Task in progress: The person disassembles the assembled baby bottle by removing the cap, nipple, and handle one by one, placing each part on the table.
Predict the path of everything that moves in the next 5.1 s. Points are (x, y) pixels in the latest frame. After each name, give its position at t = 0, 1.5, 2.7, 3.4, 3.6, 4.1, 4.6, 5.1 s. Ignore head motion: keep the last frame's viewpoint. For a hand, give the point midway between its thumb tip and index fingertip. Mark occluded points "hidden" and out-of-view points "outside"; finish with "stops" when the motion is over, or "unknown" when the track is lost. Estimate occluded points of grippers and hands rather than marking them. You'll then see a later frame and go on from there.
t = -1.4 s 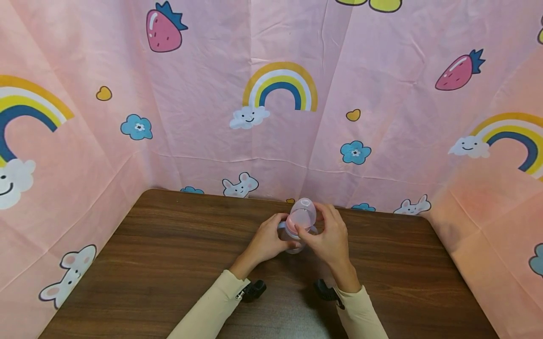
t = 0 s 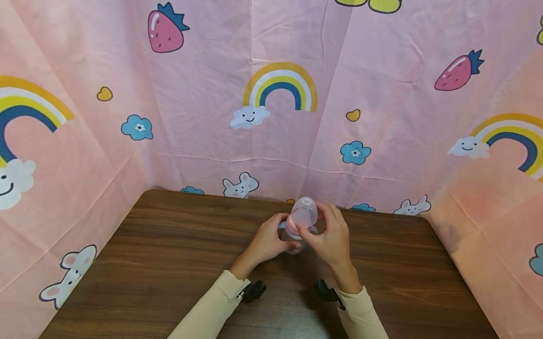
clear plastic bottle cap: (304, 212) (302, 212) (306, 210) (313, 211) (312, 211) (313, 209) (314, 207) (319, 205)
right hand: (296, 214) (292, 215) (298, 213) (305, 213) (305, 212) (305, 212) (306, 209) (311, 208)

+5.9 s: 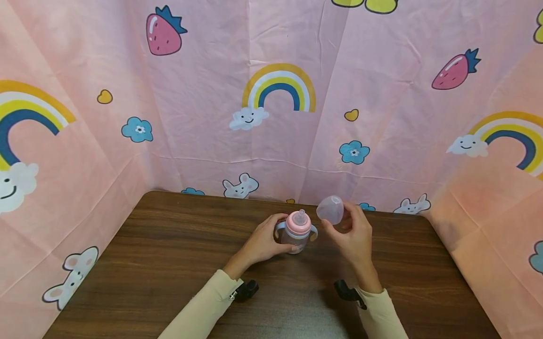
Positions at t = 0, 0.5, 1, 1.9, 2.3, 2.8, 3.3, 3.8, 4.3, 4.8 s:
clear plastic bottle cap: (330, 210) (329, 213) (329, 214) (335, 220) (338, 223) (340, 225) (342, 229) (347, 230) (357, 232) (361, 233)
right hand: (322, 212) (321, 215) (321, 216) (328, 220) (331, 223) (334, 226) (336, 229) (341, 232) (352, 232) (356, 234)

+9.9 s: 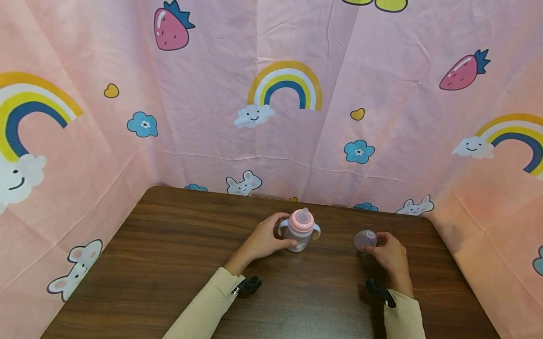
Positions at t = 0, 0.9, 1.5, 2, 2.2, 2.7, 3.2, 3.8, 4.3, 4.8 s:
right hand: (362, 241) (358, 226) (328, 220) (307, 224) (302, 224) (295, 223) stops

